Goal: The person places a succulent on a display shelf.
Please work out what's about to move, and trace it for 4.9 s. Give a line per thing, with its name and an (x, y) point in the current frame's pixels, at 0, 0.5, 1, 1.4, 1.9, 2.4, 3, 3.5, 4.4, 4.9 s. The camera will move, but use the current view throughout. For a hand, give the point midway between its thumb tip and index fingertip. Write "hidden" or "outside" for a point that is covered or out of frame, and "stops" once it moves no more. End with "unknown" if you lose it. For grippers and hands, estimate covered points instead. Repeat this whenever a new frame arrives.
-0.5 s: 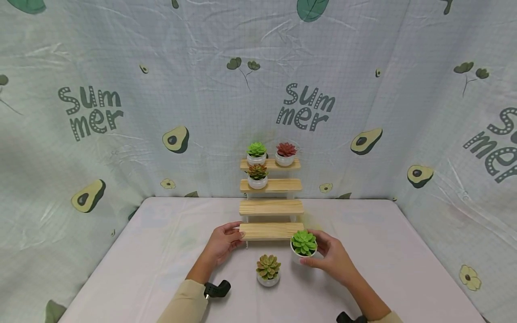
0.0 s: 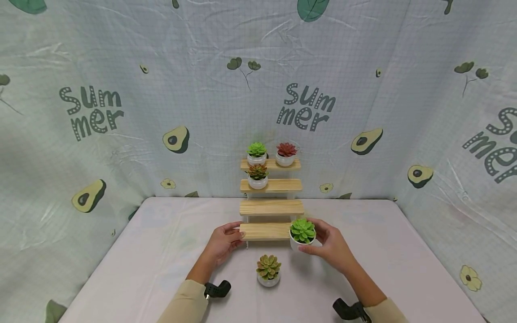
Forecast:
bright green succulent in smooth white pot: (302, 234) (300, 224) (297, 212) (295, 204) (293, 189) (291, 177) stops
right hand: (297, 232) (296, 221) (293, 210) (292, 201) (290, 186) (288, 174) (286, 171) (287, 172) (289, 202) (275, 251)

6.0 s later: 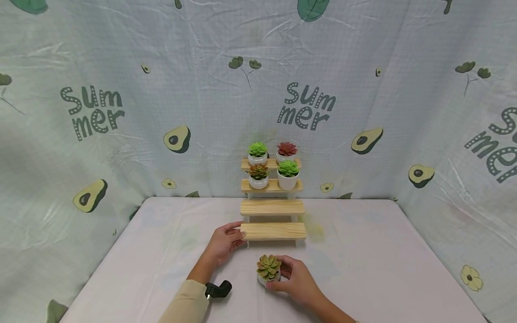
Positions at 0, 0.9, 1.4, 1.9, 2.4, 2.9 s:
olive-yellow succulent in white pot: (269, 270) (268, 267) (267, 256) (268, 242) (266, 229) (263, 216)
right hand: (264, 270) (263, 267) (262, 257) (264, 243) (262, 230) (259, 217)

